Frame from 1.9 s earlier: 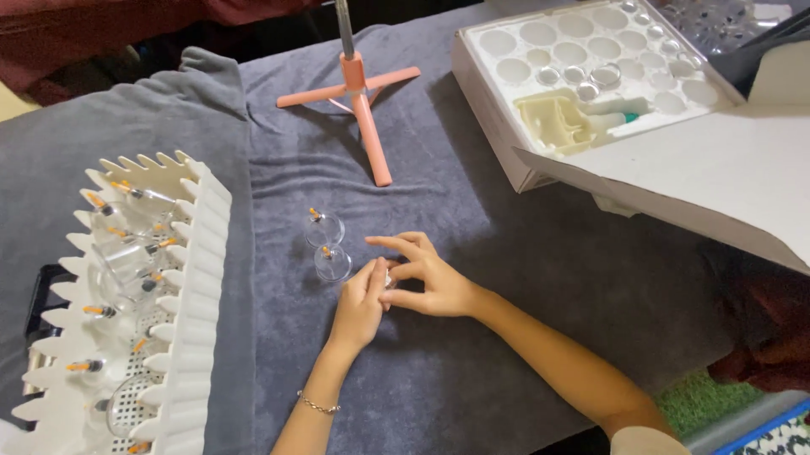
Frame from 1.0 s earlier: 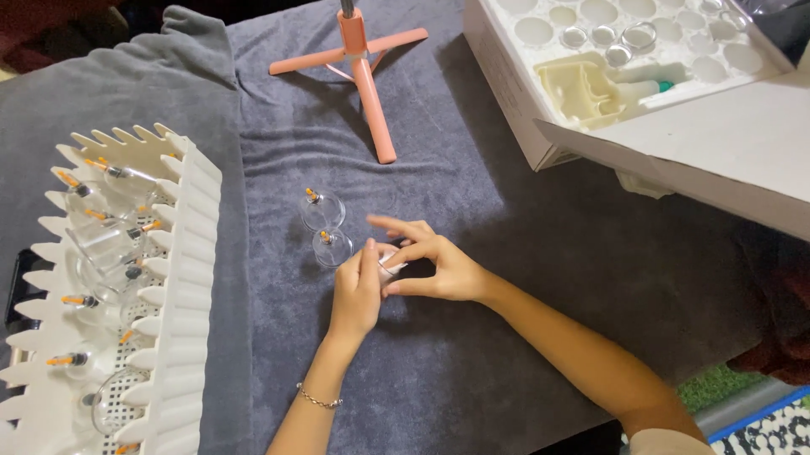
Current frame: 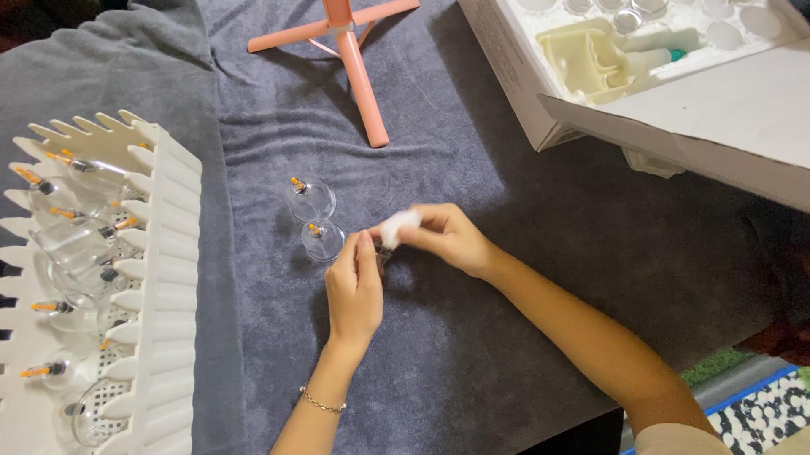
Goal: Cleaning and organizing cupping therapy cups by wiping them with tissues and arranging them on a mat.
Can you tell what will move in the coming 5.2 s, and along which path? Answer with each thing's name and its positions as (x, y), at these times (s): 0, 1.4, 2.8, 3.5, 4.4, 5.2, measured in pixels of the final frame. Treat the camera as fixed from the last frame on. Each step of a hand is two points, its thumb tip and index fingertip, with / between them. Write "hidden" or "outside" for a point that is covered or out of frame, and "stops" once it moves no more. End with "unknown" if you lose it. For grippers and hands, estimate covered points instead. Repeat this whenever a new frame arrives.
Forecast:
white tissue: (399, 226) (389, 206) (395, 202) (398, 203) (409, 272) (424, 287)
small clear cupping cup: (381, 248) (383, 227) stops
medium clear cupping cup: hidden hidden hidden (46, 340) (410, 297) (418, 299)
left hand: (369, 240)/(386, 239) (373, 245)/(375, 210) (83, 340)/(123, 367) (46, 304)/(56, 322) (387, 249)/(421, 279) (405, 257)/(422, 279)
right hand: (389, 234)/(391, 240) (382, 240)/(389, 212) (406, 222)/(405, 217) (414, 224)/(407, 214) (434, 284)/(404, 288) (424, 276)/(414, 283)

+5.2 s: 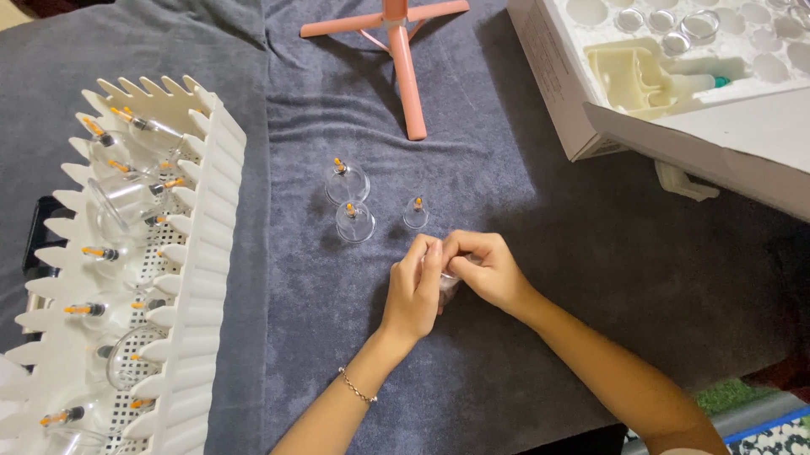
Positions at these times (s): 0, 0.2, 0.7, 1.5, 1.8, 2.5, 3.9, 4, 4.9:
white tissue: (448, 277) (450, 286) (449, 273) (442, 269) (446, 272) (445, 294) (421, 322) (416, 318) (425, 302)
medium clear cupping cup: (443, 286) (446, 290) (440, 274) (433, 271) (427, 263) (432, 306) (412, 333) (409, 328) (411, 317)
left hand: (436, 244)/(448, 268) (441, 251)/(452, 255) (416, 246)/(438, 246) (423, 252)/(434, 242) (440, 279)/(423, 234) (436, 332)/(427, 283) (402, 350)/(398, 306) (401, 347)/(397, 304) (397, 337)/(392, 300)
right hand: (449, 267)/(439, 272) (452, 268)/(444, 282) (435, 297)/(416, 256) (421, 286)/(419, 245) (438, 289)/(432, 245) (459, 314)/(455, 257) (424, 330)/(425, 324) (417, 329)/(419, 322) (433, 333)/(415, 329)

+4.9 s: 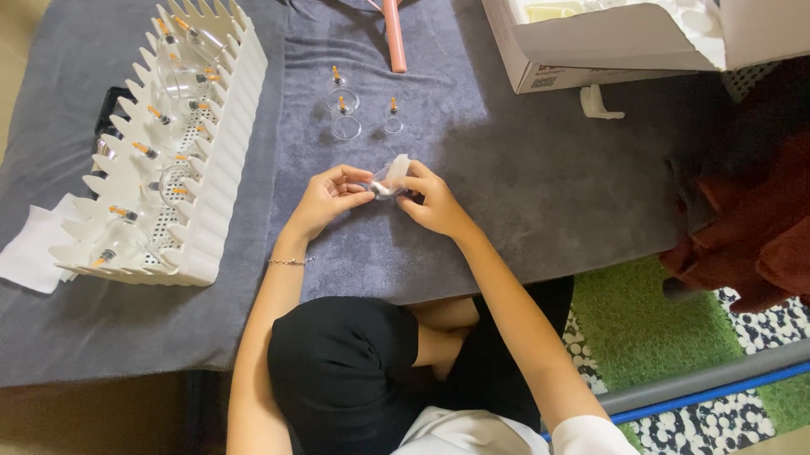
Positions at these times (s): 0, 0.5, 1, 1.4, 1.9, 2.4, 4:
white tissue: (395, 173) (390, 183) (398, 181) (396, 176) (414, 172) (421, 182) (412, 187)
medium clear cupping cup: (383, 185) (382, 184) (385, 186) (382, 180) (343, 167) (313, 145) (313, 145)
left hand: (372, 199)/(371, 174) (361, 180)/(363, 176) (362, 184)/(365, 179) (360, 181)/(362, 176) (321, 158)/(319, 155) (313, 169)/(303, 146) (187, 135)/(177, 157)
right hand: (400, 202)/(386, 191) (386, 206)/(385, 189) (384, 215)/(379, 191) (385, 208)/(382, 182) (405, 177)/(404, 181) (413, 186)/(422, 196) (402, 198)/(411, 200)

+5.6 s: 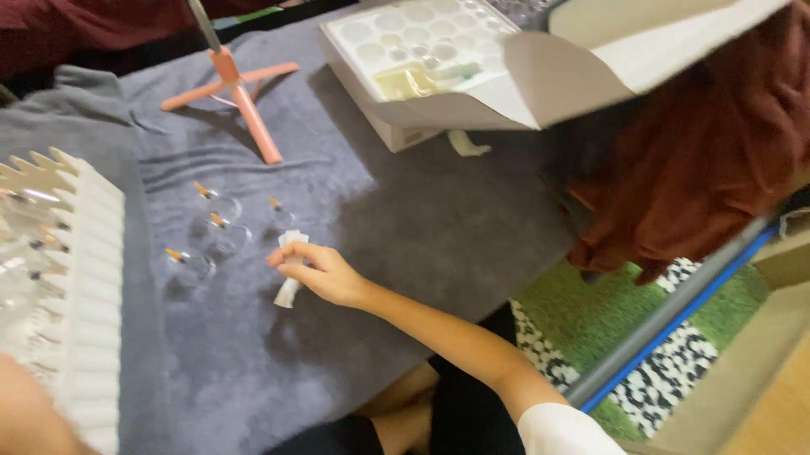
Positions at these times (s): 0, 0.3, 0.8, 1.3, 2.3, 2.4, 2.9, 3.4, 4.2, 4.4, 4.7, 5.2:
white tissue: (291, 263) (274, 219) (244, 227) (240, 233) (250, 273) (246, 274) (243, 276) (242, 295) (258, 291) (255, 281) (262, 286) (252, 290)
large clear cupping cup: hidden (247, 270) (261, 261) (255, 261) (255, 274) (255, 274) (257, 279) (253, 286) (215, 274) (166, 273) (170, 273) (223, 269)
left hand: (56, 367)/(39, 396) (208, 282)/(193, 258) (228, 260)/(257, 249) (236, 271)/(230, 268) (278, 287)/(261, 245) (274, 285)/(261, 247) (272, 278)/(257, 250) (275, 290)/(255, 261) (243, 282)/(208, 246) (201, 262)/(157, 251) (200, 265)/(154, 268) (241, 285)/(187, 254)
right hand: (283, 269)/(275, 264) (273, 245)/(272, 204) (256, 241)/(250, 235) (254, 253)/(255, 243) (263, 282)/(248, 273) (249, 278)/(255, 272) (258, 259)/(261, 228) (244, 286)/(223, 246) (245, 278)/(232, 260) (248, 270)/(241, 256) (253, 280)/(250, 267) (244, 281)/(244, 269)

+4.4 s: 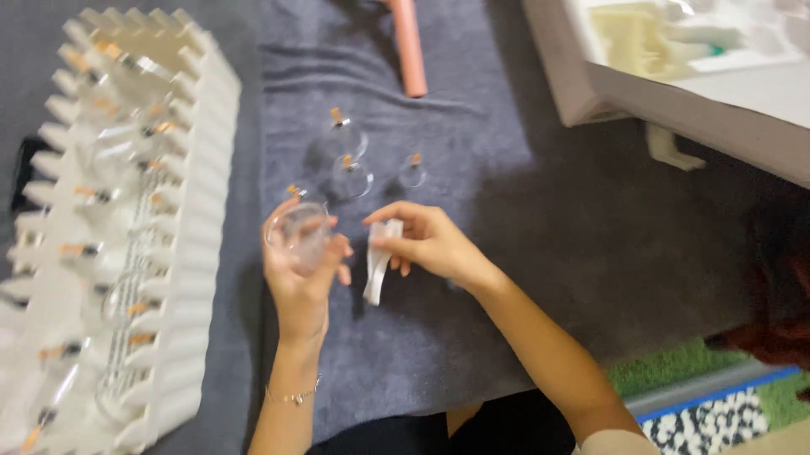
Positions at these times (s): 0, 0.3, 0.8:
large clear cupping cup: (301, 235) (301, 230) (350, 232)
left hand: (342, 235)/(294, 203) (335, 231)/(284, 216) (364, 255)/(318, 205)
right hand: (377, 244)/(370, 220) (375, 251)/(372, 232) (369, 253)/(371, 237)

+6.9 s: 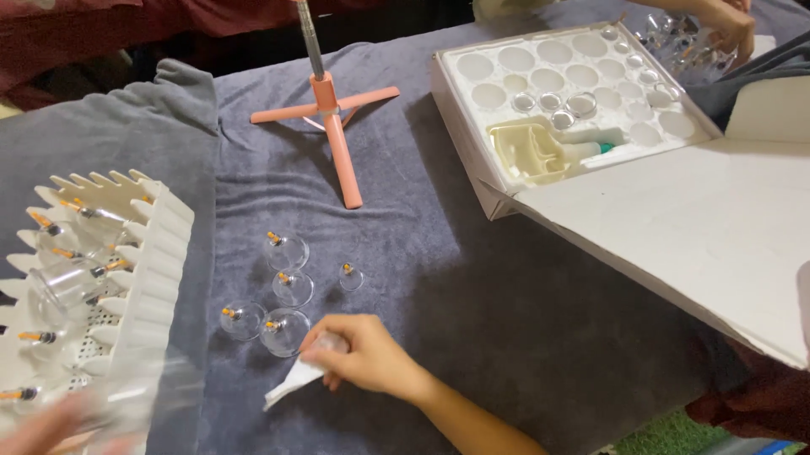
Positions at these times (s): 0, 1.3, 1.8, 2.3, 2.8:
white tissue: (301, 373) (338, 347) (346, 332) (322, 344) (340, 348)
large clear cupping cup: (146, 394) (327, 349) (340, 345) (330, 347) (343, 361)
left hand: (166, 445)/(162, 392) (359, 367)/(311, 321) (360, 361)/(319, 316) (357, 354)/(308, 318) (370, 366)/(329, 333)
right hand: (314, 358)/(309, 353) (326, 361)/(325, 342) (327, 357)/(329, 328) (320, 360)/(320, 344) (320, 366)/(356, 366)

